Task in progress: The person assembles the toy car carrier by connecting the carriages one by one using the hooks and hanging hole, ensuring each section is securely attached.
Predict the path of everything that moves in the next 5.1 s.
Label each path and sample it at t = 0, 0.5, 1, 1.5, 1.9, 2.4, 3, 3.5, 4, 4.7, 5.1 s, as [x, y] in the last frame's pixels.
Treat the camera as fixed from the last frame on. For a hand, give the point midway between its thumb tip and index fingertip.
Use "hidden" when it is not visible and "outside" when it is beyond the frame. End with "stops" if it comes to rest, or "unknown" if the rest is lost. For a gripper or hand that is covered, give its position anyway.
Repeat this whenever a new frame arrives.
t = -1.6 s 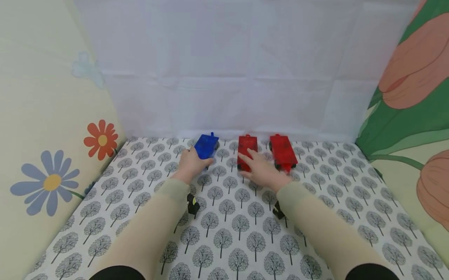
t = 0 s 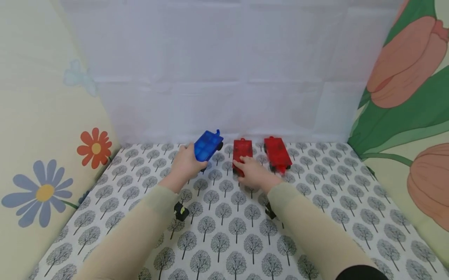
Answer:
blue toy carriage: [207, 147] [209, 159] [211, 168] [210, 187] [210, 200] [208, 206] stops
left hand: [186, 151] [185, 161] [186, 170] [188, 188] [187, 198] [186, 204] [184, 206] [201, 205] stops

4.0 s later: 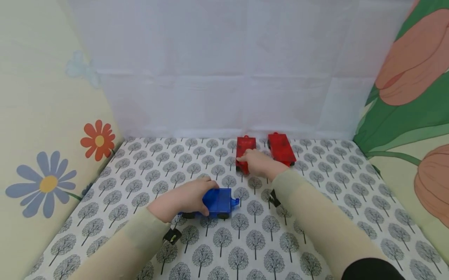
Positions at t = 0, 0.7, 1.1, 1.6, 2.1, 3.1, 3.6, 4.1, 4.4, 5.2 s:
red toy carriage: [246, 151] [244, 152] [245, 152] [245, 152] [241, 150] [242, 160] [254, 161] [262, 171] [264, 175] [266, 190]
right hand: [229, 164] [230, 144] [228, 150] [229, 150] [228, 149] [233, 159] [244, 159] [252, 167] [254, 172] [254, 186]

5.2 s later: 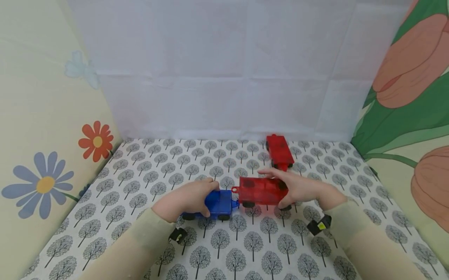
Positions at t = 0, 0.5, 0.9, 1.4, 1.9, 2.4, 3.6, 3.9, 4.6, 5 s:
red toy carriage: [264, 191] [266, 198] [267, 200] [268, 202] stops
right hand: [252, 187] [255, 194] [256, 196] [257, 198] [256, 203] [256, 204] [257, 205] [257, 204] [257, 204] [256, 189]

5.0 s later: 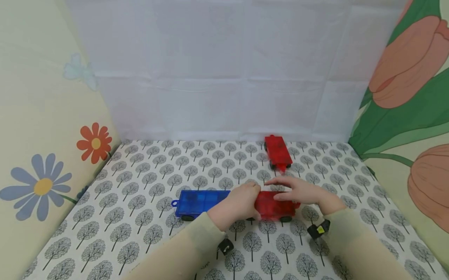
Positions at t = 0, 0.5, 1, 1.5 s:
right hand: [254, 189] [272, 160] [274, 145] [267, 145]

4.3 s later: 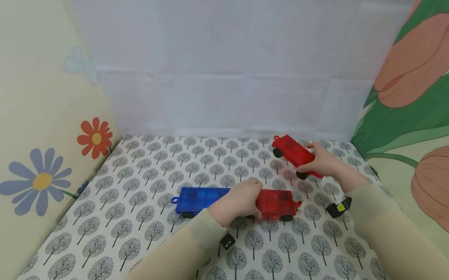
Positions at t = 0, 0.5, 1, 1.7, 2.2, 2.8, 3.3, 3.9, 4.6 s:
blue toy carriage: [202, 200] [202, 200] [202, 200] [202, 200] [202, 200] [202, 200] [202, 200] [202, 200] [190, 200]
red toy carriage: [269, 203] [269, 203] [269, 203] [268, 203] [269, 203] [268, 203] [268, 203] [268, 203] [258, 203]
red toy carriage: [295, 155] [318, 163] [334, 185] [334, 203] [334, 205] [332, 206] [329, 206] [329, 207] [318, 206]
left hand: [247, 203] [247, 203] [247, 203] [247, 203] [247, 203] [246, 203] [246, 203] [246, 203] [237, 203]
right hand: [285, 156] [309, 166] [324, 188] [325, 203] [324, 205] [323, 207] [322, 208] [321, 207] [311, 206]

